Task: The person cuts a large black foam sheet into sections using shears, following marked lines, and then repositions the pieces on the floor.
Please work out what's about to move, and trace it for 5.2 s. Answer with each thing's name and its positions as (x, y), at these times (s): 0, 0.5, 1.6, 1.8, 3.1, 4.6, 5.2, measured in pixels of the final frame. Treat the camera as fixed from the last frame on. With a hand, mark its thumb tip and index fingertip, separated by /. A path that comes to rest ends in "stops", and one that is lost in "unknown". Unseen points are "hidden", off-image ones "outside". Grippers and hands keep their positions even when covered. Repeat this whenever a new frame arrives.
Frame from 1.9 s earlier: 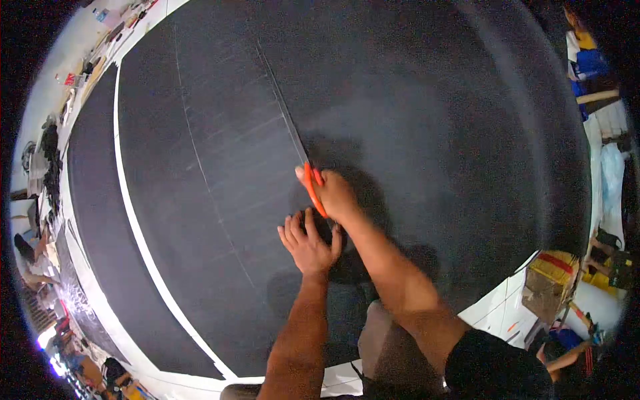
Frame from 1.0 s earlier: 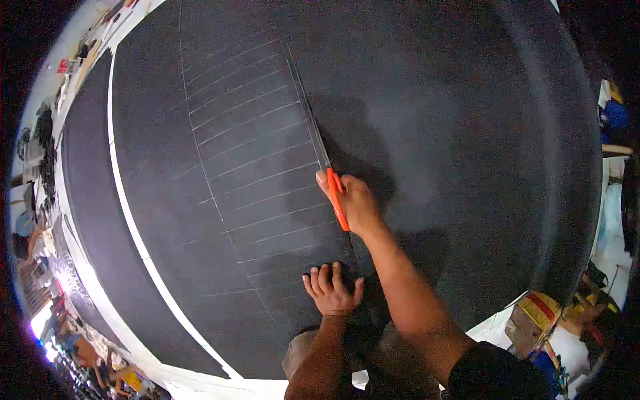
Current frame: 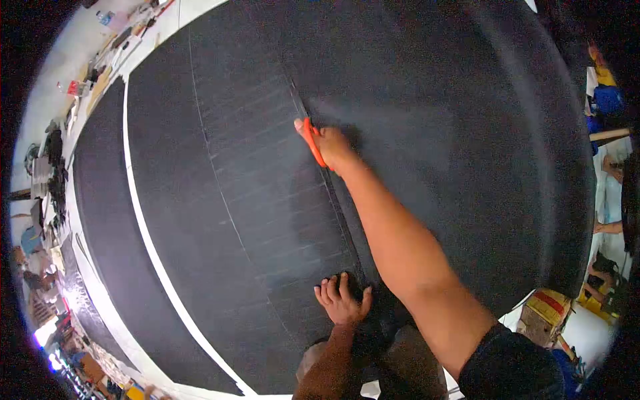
orange-handled shears: (308, 128) (307, 120) (286, 75) (287, 75) (260, 13) (349, 133) (394, 244)
left hand: (366, 286)/(344, 275) (281, 125)/(261, 112) (280, 120)/(261, 109) unknown
right hand: (294, 124)/(312, 151) (297, 126)/(318, 153) (285, 88)/(301, 111) (285, 85)/(300, 111) (258, 25)/(277, 48) (347, 139)/(352, 114) (382, 250)/(404, 235)

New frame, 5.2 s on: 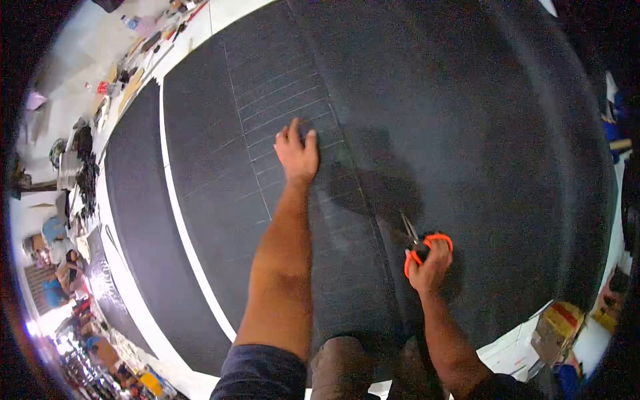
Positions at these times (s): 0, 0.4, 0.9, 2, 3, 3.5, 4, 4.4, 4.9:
orange-handled shears: (420, 247) (462, 327) (451, 391) (445, 390) stops
black foam panel with chalk grid lines: (255, 190) (255, 190) (255, 190) outside (226, 395) (185, 331) (183, 331) (193, 383) (193, 383)
large plain black foam sheet: (470, 155) (470, 155) (470, 155) (470, 155) (470, 155) (470, 155) outside outside (437, 375)
left hand: (310, 138)/(292, 126) (298, 353)/(290, 343) (280, 394)/(278, 390) (275, 394)/(267, 391) outside/(283, 396) (220, 372)/(212, 368) (216, 379)/(215, 383) (316, 377)/(316, 358) (292, 390)/(294, 377)
right hand: (409, 252)/(430, 239) (449, 307)/(466, 295) (451, 378)/(453, 373) (382, 357)/(405, 348) (310, 388)/(312, 378) (324, 362)/(326, 354) (416, 351)/(424, 345) (357, 378)/(360, 374) outside

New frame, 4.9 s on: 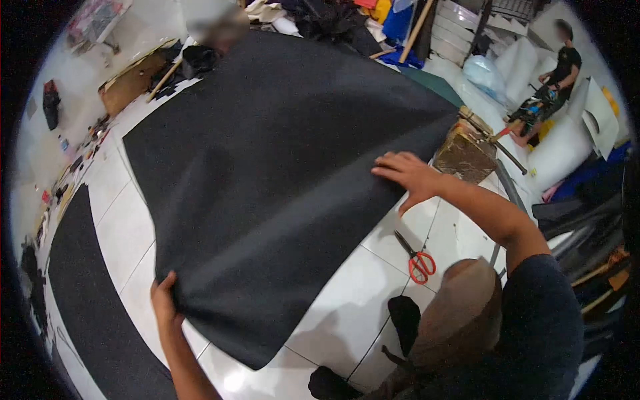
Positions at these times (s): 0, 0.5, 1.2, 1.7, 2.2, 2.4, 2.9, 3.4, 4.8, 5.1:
black foam panel with chalk grid lines: (90, 305) (90, 305) (90, 305) (94, 362) (91, 353) (90, 357) (154, 354) (171, 330) (152, 338) (157, 330)
large plain black foam sheet: (280, 175) (258, 208) (254, 216) (251, 212) (294, 158) stops
left hand: (173, 272)/(177, 268) (170, 375)/(165, 372) (184, 365)/(176, 368) (185, 392)/(172, 396) (158, 395)/(157, 396) (151, 374)/(149, 373) (296, 349)/(290, 339) (218, 398)/outside (224, 399)/(213, 399) outside/(210, 399)
right hand: (403, 214)/(378, 170) (372, 235)/(362, 232) (392, 232)/(380, 214) (389, 252)/(367, 231) (322, 277)/(309, 257) (312, 272)/(302, 253) (261, 317)/(264, 304) (315, 278)/(316, 270) (299, 230)/(298, 218) (323, 229)/(316, 215)

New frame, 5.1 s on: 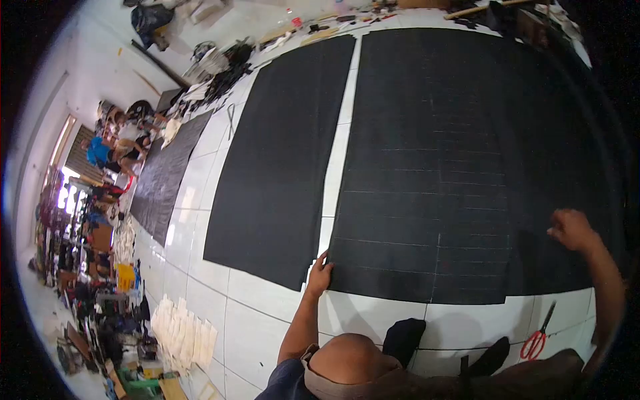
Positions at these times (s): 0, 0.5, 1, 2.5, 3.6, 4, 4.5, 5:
black foam panel with chalk grid lines: (425, 165) (461, 173) (464, 165) (439, 161) (462, 201) (466, 203) (451, 200) (454, 189)
left hand: (331, 264)/(326, 250) (339, 283)/(342, 272) (337, 273)/(334, 278) (337, 279)/(329, 268) (339, 287)/(331, 269) (341, 287)/(333, 270) (339, 287)/(331, 271) (334, 277)/(329, 269)
right hand: (553, 236)/(557, 223) (505, 295)/(507, 274) (507, 293)/(507, 266) (502, 306)/(501, 283) (508, 301)/(506, 283) (511, 295)/(509, 279) (511, 299)/(510, 279) (508, 289)/(513, 266)

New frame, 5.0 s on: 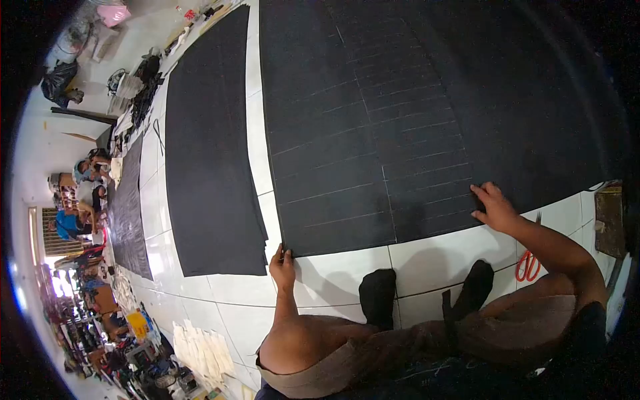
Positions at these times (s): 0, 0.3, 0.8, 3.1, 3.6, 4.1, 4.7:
black foam panel with chalk grid lines: (365, 125) (371, 122) (396, 107) (397, 82) (397, 82) (397, 82) (387, 102)
large plain black foam sheet: (515, 100) (515, 100) (515, 100) hidden hidden (501, 29) (512, 93)

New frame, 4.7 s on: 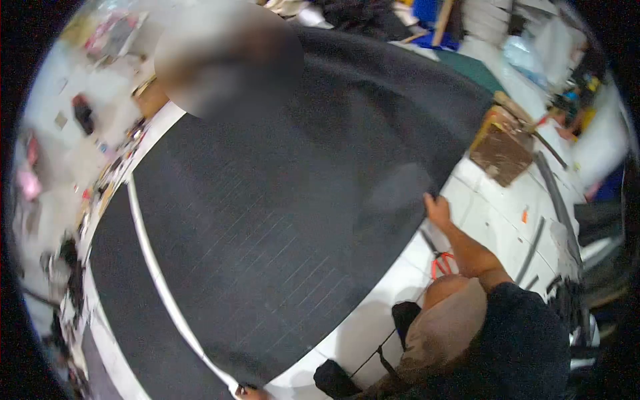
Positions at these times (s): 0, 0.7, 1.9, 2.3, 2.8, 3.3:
black foam panel with chalk grid lines: (235, 255) (212, 270) (238, 259) (280, 238) (285, 238) (285, 243)
large plain black foam sheet: (340, 160) (314, 167) (279, 207) (283, 203) (295, 203) (310, 193)
left hand: (243, 382)/(239, 380) (235, 393)/(231, 388) (239, 368)/(239, 369) (234, 371)/(228, 362) (226, 376)/(214, 372) (230, 383)/(222, 384)
right hand: (425, 194)/(429, 203) (427, 207)/(437, 205) (338, 272)/(341, 263) (380, 215)/(380, 210) stops

